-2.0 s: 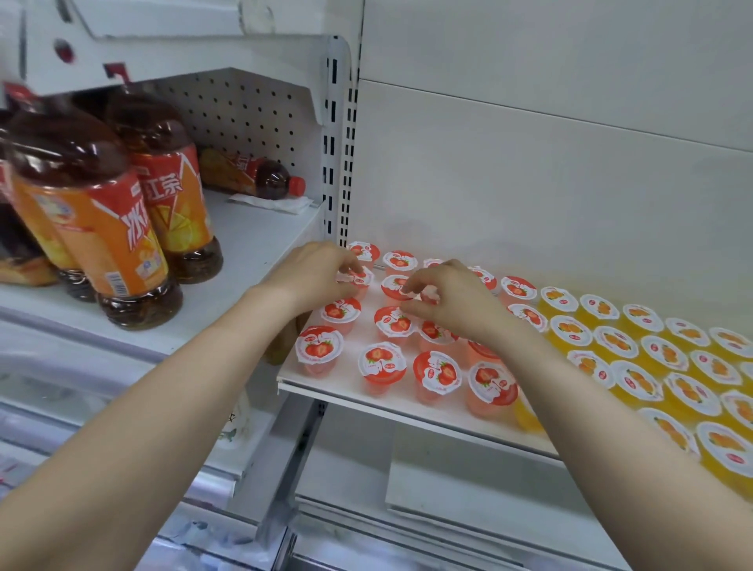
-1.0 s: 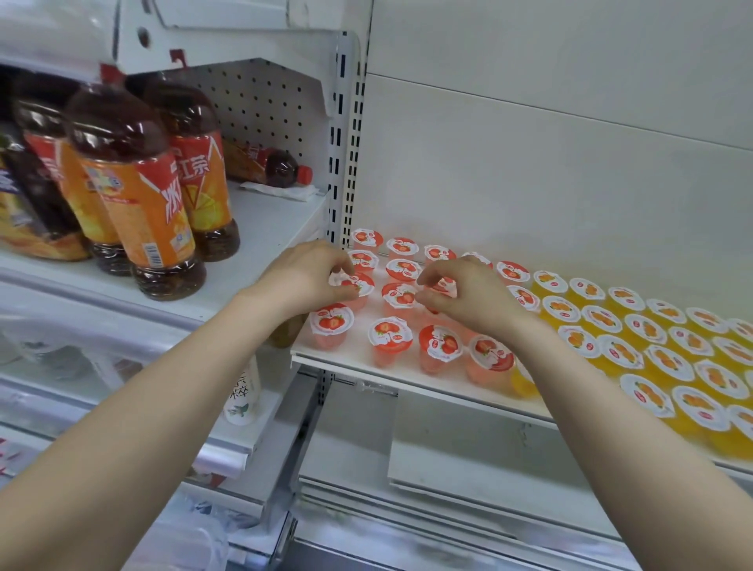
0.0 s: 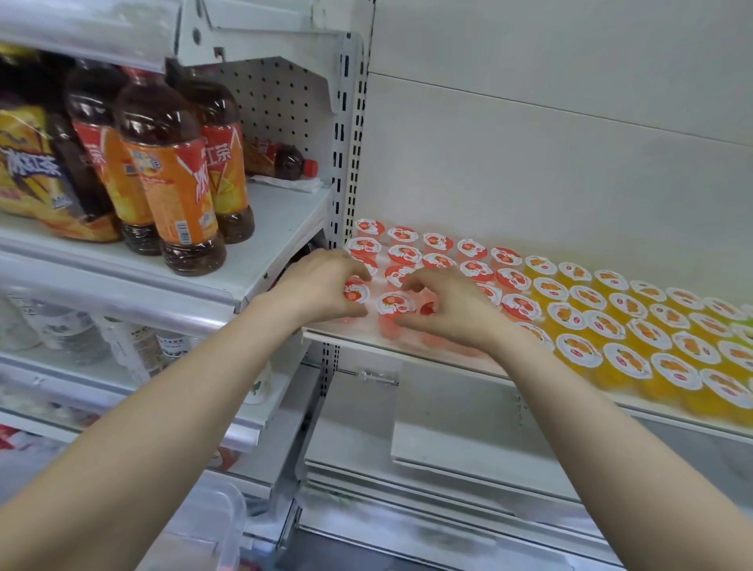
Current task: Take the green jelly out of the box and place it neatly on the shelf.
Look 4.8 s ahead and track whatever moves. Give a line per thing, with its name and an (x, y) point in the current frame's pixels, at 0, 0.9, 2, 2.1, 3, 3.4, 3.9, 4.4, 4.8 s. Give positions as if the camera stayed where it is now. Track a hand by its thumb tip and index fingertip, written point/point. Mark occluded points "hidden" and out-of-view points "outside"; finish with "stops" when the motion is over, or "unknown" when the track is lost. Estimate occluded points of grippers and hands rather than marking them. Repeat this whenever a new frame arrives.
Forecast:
left hand: (367, 309)/(370, 277) (417, 315)/(404, 293) (416, 259)/(405, 251) (413, 251)/(405, 237) (424, 253)/(426, 243) (436, 266)/(442, 263) (441, 267)/(444, 263) (446, 288)/(450, 283) (457, 341)/(450, 307)
right hand: (396, 315)/(402, 292) (429, 326)/(440, 307) (445, 265)/(452, 263) (454, 254)/(458, 252) (479, 253)/(476, 250) (471, 276)/(477, 267) (480, 276)/(486, 272) (472, 296)/(481, 284) (476, 340)/(481, 317)

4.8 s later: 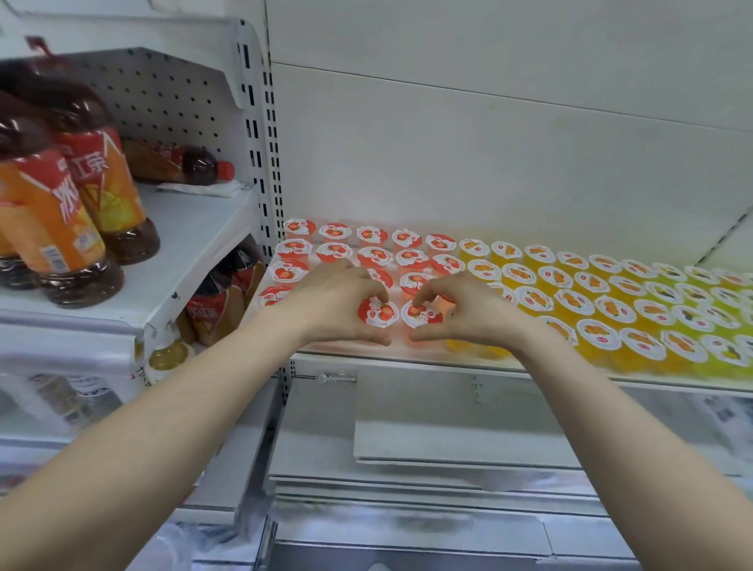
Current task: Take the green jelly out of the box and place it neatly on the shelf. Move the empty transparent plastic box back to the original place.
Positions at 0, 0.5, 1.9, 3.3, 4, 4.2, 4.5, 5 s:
left hand: (391, 337)/(384, 302) (380, 331)/(380, 303) outside unknown
right hand: (410, 333)/(415, 309) (411, 334)/(414, 308) outside/(147, 544) unknown

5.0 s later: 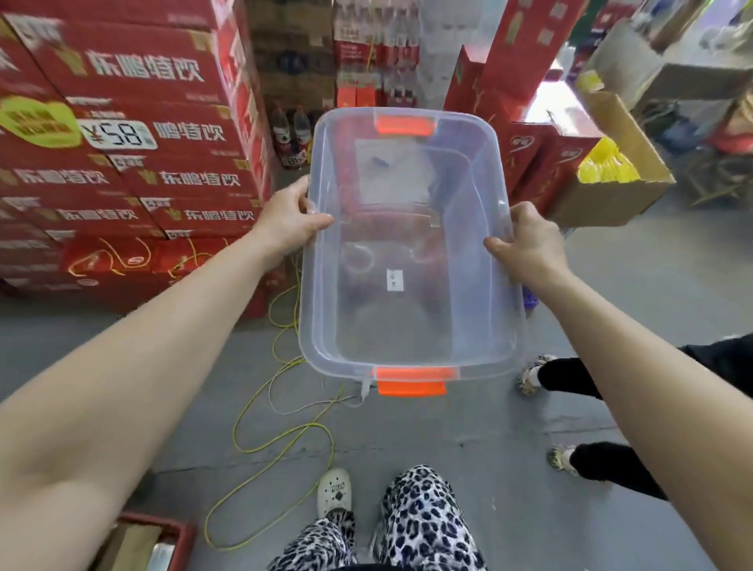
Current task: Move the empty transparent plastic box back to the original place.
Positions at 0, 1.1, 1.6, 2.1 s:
transparent plastic box with orange latches: (409, 247) (671, 110) (705, 74) (638, 100)
left hand: (332, 215)/(327, 177) (626, 68)/(622, 61) (662, 46)/(658, 39) (604, 83)/(587, 67)
right hand: (490, 238)/(507, 220) (741, 98)/(752, 92) outside (679, 92)/(685, 85)

